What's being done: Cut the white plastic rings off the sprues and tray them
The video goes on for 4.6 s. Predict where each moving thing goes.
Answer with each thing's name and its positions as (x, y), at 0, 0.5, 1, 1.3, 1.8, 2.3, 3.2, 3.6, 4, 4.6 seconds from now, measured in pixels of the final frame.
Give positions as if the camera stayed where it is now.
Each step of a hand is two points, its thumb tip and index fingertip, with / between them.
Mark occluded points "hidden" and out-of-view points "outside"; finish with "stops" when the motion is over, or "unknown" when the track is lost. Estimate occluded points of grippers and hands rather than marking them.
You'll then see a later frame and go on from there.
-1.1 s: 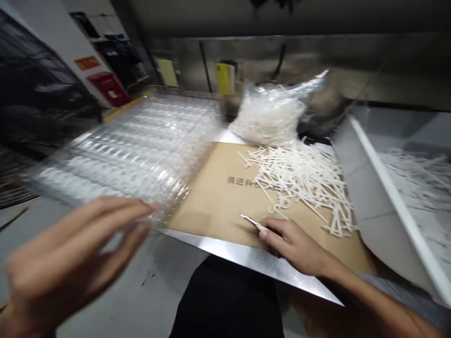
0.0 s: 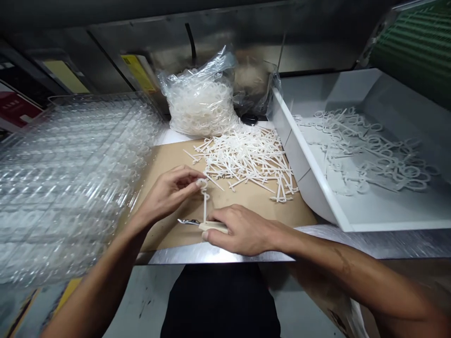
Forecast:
cutting pliers with cream handles: (203, 225) (211, 207) (208, 216) (210, 214) (211, 213) (211, 214) (214, 214) (213, 207) stops
white plastic ring: (202, 183) (190, 202) (185, 206) (189, 206) (190, 207) stops
white plastic sprue: (205, 201) (204, 201) (202, 191) (207, 192) (209, 192) (211, 193) (224, 184) stops
left hand: (204, 183)/(206, 179) (190, 205)/(193, 195) (187, 210)/(178, 199) (190, 212)/(181, 201) (191, 213)/(183, 202) (192, 213)/(183, 202) (193, 212)/(185, 202) (192, 213)/(185, 201) (193, 216)/(184, 202) (196, 219)/(182, 204)
right hand: (203, 234)/(215, 235) (209, 212)/(213, 219) (206, 217)/(213, 230) (207, 217)/(213, 229) (207, 216)/(215, 230) (207, 215)/(217, 231) (210, 215)/(219, 230) (210, 209)/(224, 224) (210, 211)/(220, 224) (209, 212)/(216, 225)

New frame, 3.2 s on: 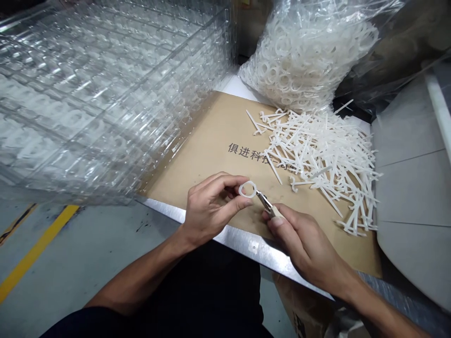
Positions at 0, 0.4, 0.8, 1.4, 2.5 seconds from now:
left hand: (254, 199)/(248, 183) (249, 197)/(246, 180) (249, 201)/(246, 181) (252, 207)/(245, 184) (254, 208)/(245, 186)
right hand: (272, 212)/(269, 229) (276, 206)/(280, 227) (273, 207)/(272, 224) (273, 208)/(267, 222) (272, 208)/(266, 224)

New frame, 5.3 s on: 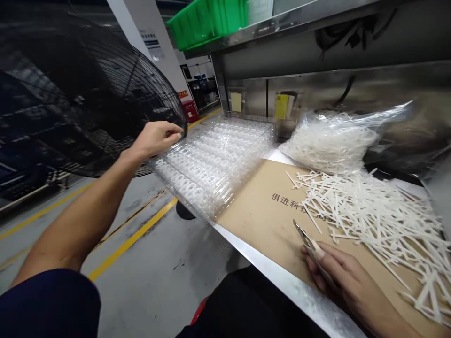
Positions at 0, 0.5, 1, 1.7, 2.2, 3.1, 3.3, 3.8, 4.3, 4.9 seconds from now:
cutting pliers with cream handles: (313, 248) (298, 242) (293, 246) (293, 245) (287, 261) (292, 266) (299, 258) (311, 249) stops
white plastic ring: hidden hidden hidden hidden (364, 183) (278, 217) (278, 213) (284, 219) (284, 221) (284, 223)
white plastic sprue: hidden hidden hidden outside (355, 193) (291, 224) (294, 213) (305, 217) (305, 219) (307, 221)
white plastic ring: hidden hidden hidden hidden hidden (303, 230) (306, 212) (316, 215) stops
left hand: (178, 136)/(182, 132) (268, 139)/(257, 129) outside outside (380, 197)/(378, 178) (279, 220)/(282, 214) (281, 219)/(279, 212) (283, 227)/(283, 215) (284, 229)/(284, 215) (284, 231)/(283, 215)
right hand: (310, 247)/(307, 268) (301, 254)/(302, 240) (294, 261)/(298, 237) (291, 260)/(298, 232) (289, 279)/(293, 255) (296, 279)/(291, 251) (303, 271)/(297, 243) (313, 253)/(306, 265) stops

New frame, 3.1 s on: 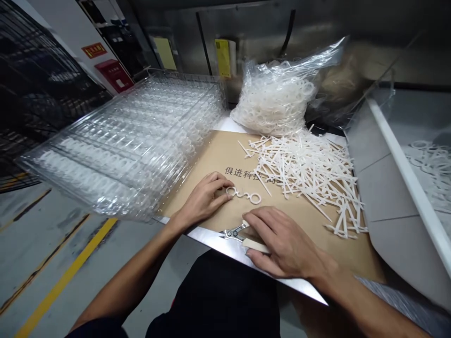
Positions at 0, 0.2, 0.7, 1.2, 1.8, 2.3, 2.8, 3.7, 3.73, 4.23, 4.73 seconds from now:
cutting pliers with cream handles: (244, 238) (249, 228) (260, 216) stops
white plastic ring: (231, 192) (229, 188) (233, 193) (234, 195) (234, 198) (235, 199) (236, 199) stops
white plastic sprue: (244, 195) (244, 184) (254, 186) (254, 188) (255, 190) (257, 191) (257, 191) (281, 186) stops
white plastic ring: (255, 198) (255, 180) (263, 182) (263, 183) (264, 183) (266, 185) (267, 187) (288, 191) stops
left hand: (232, 194)/(235, 187) (232, 193)/(229, 186) (234, 201)/(232, 189) (235, 203)/(232, 189) (236, 205)/(232, 190) (235, 206)/(233, 191) (237, 207)/(234, 193) (238, 207)/(234, 193) (238, 207)/(233, 194) (240, 209)/(235, 194) (242, 211)/(235, 195)
right hand: (249, 248)/(243, 223) (253, 240)/(246, 214) (260, 221)/(257, 232) (259, 220)/(257, 236) (260, 219)/(257, 235) (259, 218)/(259, 236) (259, 218)/(260, 237) (258, 217)/(256, 236) stops

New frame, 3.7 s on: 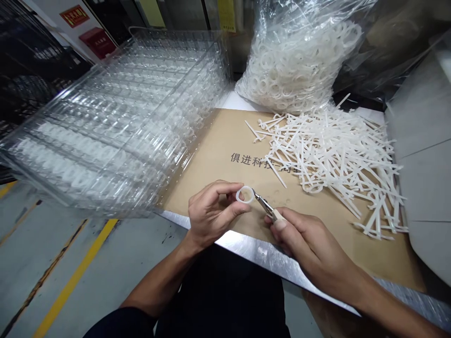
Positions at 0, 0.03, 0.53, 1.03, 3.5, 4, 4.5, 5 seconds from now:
cutting pliers with cream handles: (273, 213) (273, 213) (272, 215) (272, 214) hidden (251, 237) (242, 254) (243, 251)
white plastic sprue: (305, 178) (305, 178) (305, 178) (305, 178) hidden hidden hidden (316, 186)
white plastic ring: (314, 186) (314, 186) (314, 186) (314, 186) hidden hidden hidden (305, 168)
left hand: (248, 203)/(242, 188) (248, 203)/(242, 188) (251, 206)/(245, 190) (253, 209)/(245, 190) (9, 90)/(21, 83) (267, 206)/(277, 198) (312, 179)/(311, 180) (303, 170)/(288, 170)

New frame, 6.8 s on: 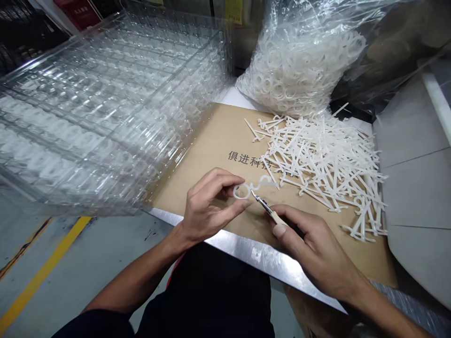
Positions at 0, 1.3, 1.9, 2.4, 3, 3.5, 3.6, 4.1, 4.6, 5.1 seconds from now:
white plastic sprue: (266, 181) (272, 185) (274, 186) (274, 187) (275, 188) hidden hidden hidden hidden hidden
right hand: (272, 220)/(269, 229) (274, 219)/(272, 235) (274, 218)/(272, 236) (274, 218)/(272, 236) (275, 219)/(275, 241) (272, 216)/(269, 233) (273, 216)/(269, 234) (271, 217)/(266, 230) (272, 217)/(269, 232) (271, 217)/(269, 235)

